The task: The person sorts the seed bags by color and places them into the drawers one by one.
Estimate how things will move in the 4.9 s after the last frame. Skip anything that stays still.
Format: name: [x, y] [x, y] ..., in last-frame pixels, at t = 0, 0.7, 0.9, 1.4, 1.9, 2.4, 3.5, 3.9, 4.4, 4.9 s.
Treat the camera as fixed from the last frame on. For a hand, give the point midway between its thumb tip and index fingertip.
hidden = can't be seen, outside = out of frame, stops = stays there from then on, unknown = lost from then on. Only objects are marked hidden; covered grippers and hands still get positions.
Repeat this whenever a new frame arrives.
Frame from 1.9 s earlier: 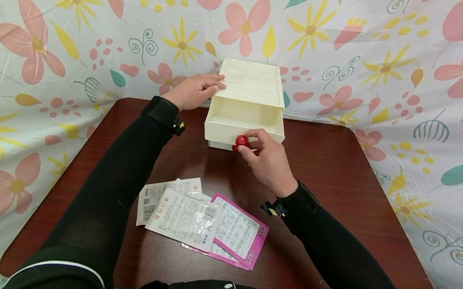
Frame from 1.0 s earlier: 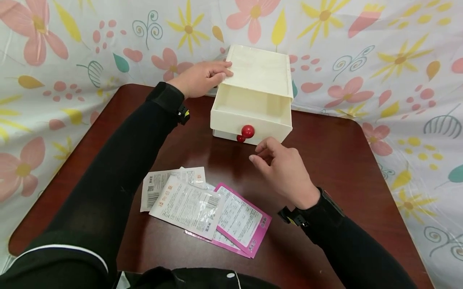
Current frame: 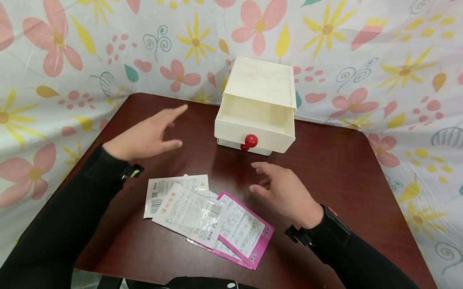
seed bag with yellow striped-awning front and white back: [190, 214] [190, 214] [190, 214] [191, 213] [192, 214] [193, 213] [198, 206] [199, 202] [199, 200] [202, 198]
left hand: [191, 126] [174, 200] [178, 203] [178, 206] [179, 206] [181, 205] [180, 200] [180, 198] [179, 194] [180, 191]
right hand: [258, 179] [241, 205] [238, 209] [231, 216] [229, 216] [230, 214] [235, 205] [236, 199] [238, 194] [241, 189]

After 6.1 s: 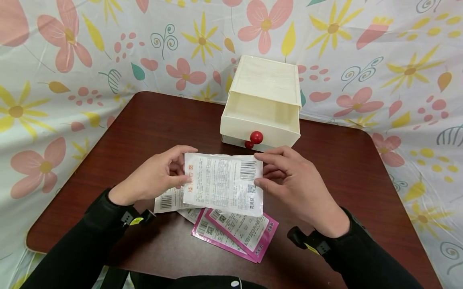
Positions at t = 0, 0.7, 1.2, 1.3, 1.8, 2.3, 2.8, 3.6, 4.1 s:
seed bag with yellow striped-awning front and white back: [223, 184] [227, 180] [223, 178] [221, 177] [223, 179] [252, 157] [275, 143] [266, 131] [259, 124]
left hand: [201, 167] [201, 168] [203, 171] [203, 172] [201, 170] [192, 157] [190, 153] unknown
right hand: [263, 171] [265, 182] [261, 192] [261, 193] [267, 194] [285, 177] [306, 161] [283, 143] [270, 139]

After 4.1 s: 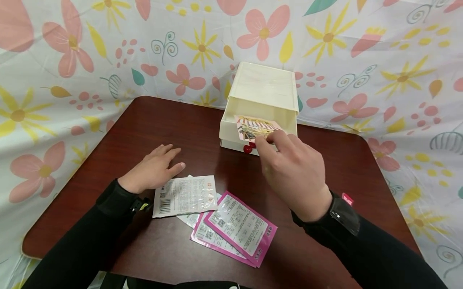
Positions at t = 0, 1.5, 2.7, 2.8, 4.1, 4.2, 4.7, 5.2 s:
seed bag with yellow striped-awning front and white back: [258, 128] [254, 113] stops
right hand: [268, 143] [260, 128] [265, 146] [266, 151] [244, 183] [243, 184] [232, 190] [224, 193]

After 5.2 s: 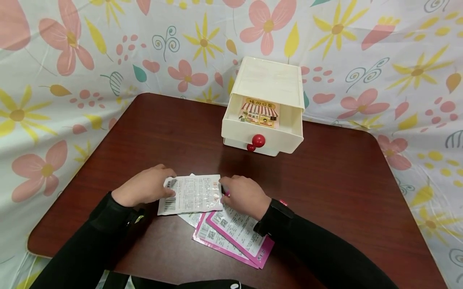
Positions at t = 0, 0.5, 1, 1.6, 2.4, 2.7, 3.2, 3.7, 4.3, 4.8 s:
white-backed seed bag with barcode: [191, 194] [195, 194] [196, 194] [196, 189] [197, 186] [198, 184] [198, 182] [198, 182] [201, 179] [203, 176]
left hand: [182, 187] [186, 188] [187, 187] [185, 184] [183, 179] [182, 175] [181, 172] [179, 172] [181, 171] [184, 168]
right hand: [226, 193] [226, 192] [227, 194] [228, 190] [229, 187] [231, 186] [231, 185] [231, 185] [236, 181] [235, 182]

